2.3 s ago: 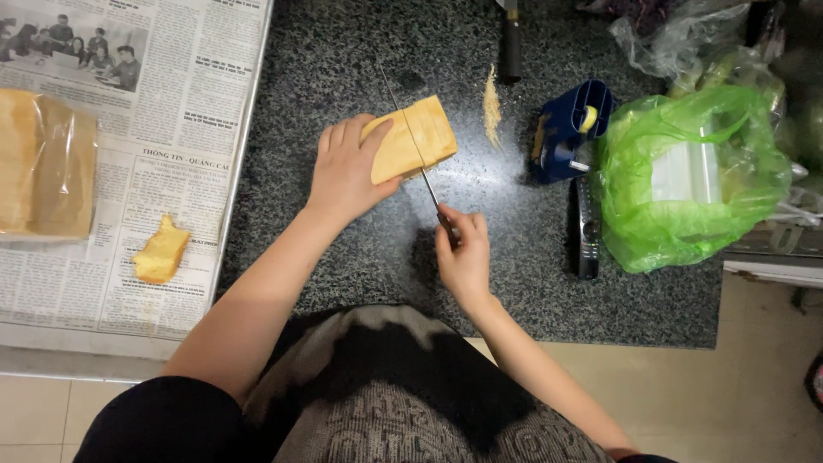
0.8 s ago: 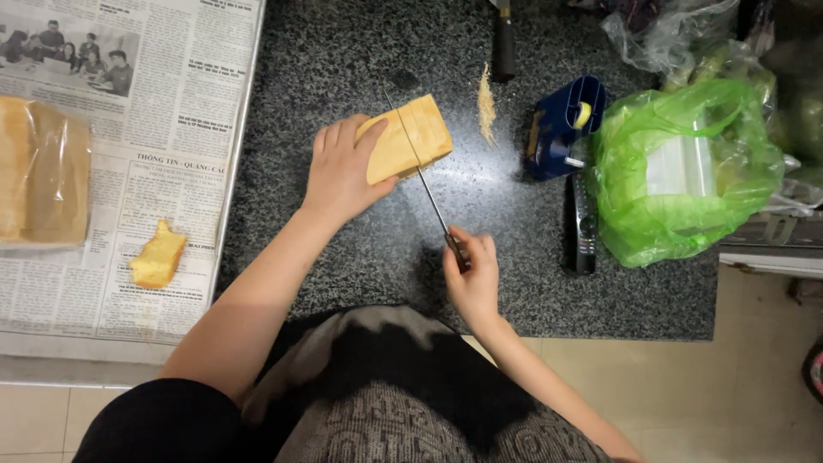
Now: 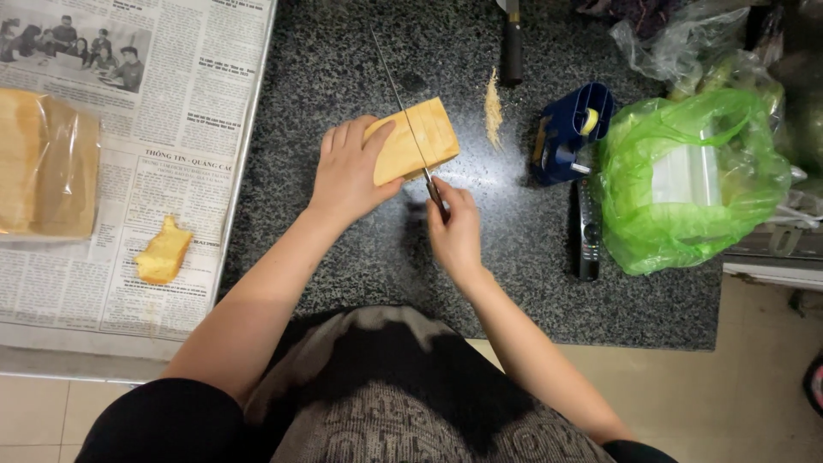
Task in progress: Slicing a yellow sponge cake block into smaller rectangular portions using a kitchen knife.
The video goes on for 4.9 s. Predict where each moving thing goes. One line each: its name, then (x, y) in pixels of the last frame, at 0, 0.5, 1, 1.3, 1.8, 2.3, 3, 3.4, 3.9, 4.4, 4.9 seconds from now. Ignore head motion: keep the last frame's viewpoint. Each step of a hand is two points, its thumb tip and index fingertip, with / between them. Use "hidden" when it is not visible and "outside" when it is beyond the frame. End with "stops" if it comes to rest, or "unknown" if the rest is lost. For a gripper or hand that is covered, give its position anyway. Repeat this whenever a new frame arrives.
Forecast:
long kitchen knife with dark brown handle: (410, 129) (435, 191) (410, 126) (417, 150) (427, 174) (410, 130) (427, 171) (414, 135) (432, 189) (413, 136) (428, 182)
right hand: (431, 202)/(435, 180) (456, 258)/(460, 237) (432, 199)/(436, 179) (440, 221)/(443, 201) (450, 244)/(454, 227) (432, 203)/(436, 185) (449, 240)/(452, 221) (435, 207)/(438, 188) (455, 258)/(460, 238) (434, 207)/(437, 190) (450, 250)/(454, 232)

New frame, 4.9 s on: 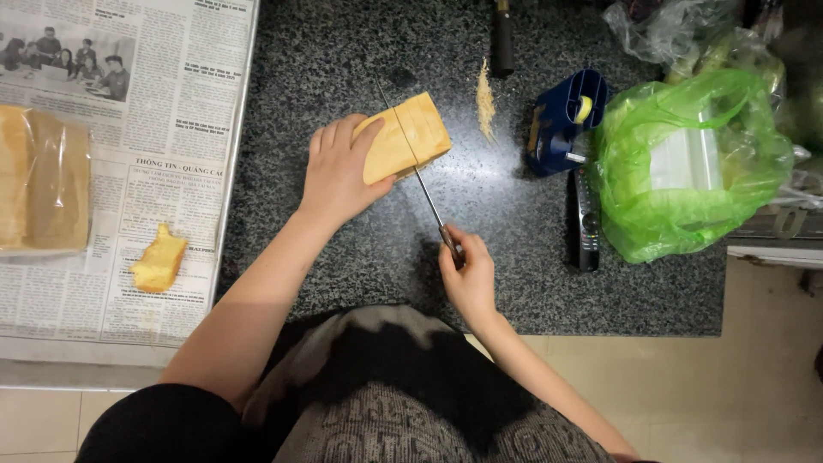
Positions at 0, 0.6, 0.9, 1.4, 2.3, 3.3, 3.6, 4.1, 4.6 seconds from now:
long kitchen knife with dark brown handle: (420, 179) (405, 142) (401, 135) (420, 174) (414, 170) (427, 194) (413, 164) (423, 187) (406, 130)
left hand: (389, 180)/(378, 121) (387, 183)/(378, 123) (386, 182)/(377, 123) (390, 181)/(381, 122) (379, 181)/(361, 135) (368, 196)/(336, 153) (368, 196)/(333, 154) (371, 195)/(333, 152) (371, 190)/(331, 144)
right hand: (445, 246)/(448, 228) (430, 212)/(432, 194) (425, 204)/(428, 186) (444, 240)/(446, 221) (441, 238)/(445, 219) (455, 264)/(458, 244) (438, 234)/(440, 212) (450, 259)/(453, 237) (427, 201)/(434, 178)

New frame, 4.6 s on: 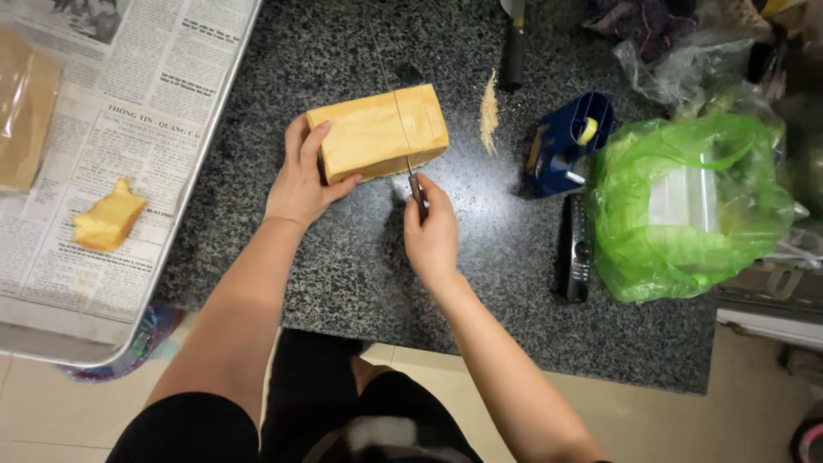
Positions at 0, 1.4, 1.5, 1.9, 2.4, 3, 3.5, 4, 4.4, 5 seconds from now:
long kitchen knife with dark brown handle: (401, 125) (419, 188) (413, 163) (416, 176) (411, 154) (420, 194) (415, 172) (412, 156) (421, 190) (408, 156)
left hand: (357, 181)/(324, 124) (363, 180)/(329, 121) (363, 179)/(330, 121) (363, 179)/(331, 122) (364, 179)/(333, 123) (363, 181)/(332, 126) (362, 182)/(333, 128) stops
right hand: (413, 199)/(423, 177) (435, 261)/(440, 236) (428, 233)/(432, 208) (430, 246)/(432, 219) (426, 227)/(427, 202) (434, 269)/(436, 242) (429, 246)/(428, 219) (424, 223)/(425, 197) (435, 261)/(436, 238) (420, 226)/(421, 202)

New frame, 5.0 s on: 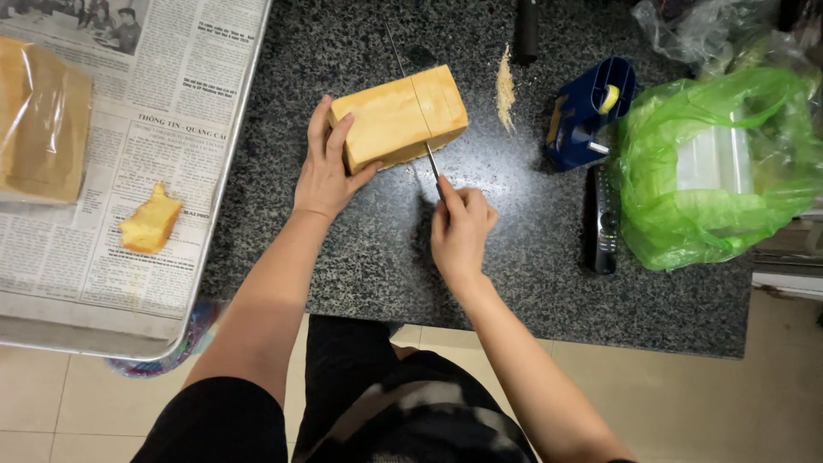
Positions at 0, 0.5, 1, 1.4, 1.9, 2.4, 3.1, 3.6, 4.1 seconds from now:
long kitchen knife with dark brown handle: (424, 135) (435, 164) (436, 164) (431, 148) (441, 176) (426, 129) (435, 151) (436, 159) (428, 136)
right hand: (440, 206)/(440, 181) (454, 238)/(455, 212) (456, 238)/(456, 212) (447, 216)/(447, 192) (458, 249)/(460, 224) (442, 197)/(442, 173) (452, 222)/(453, 197) (454, 228)/(454, 204) (446, 206)/(444, 182)

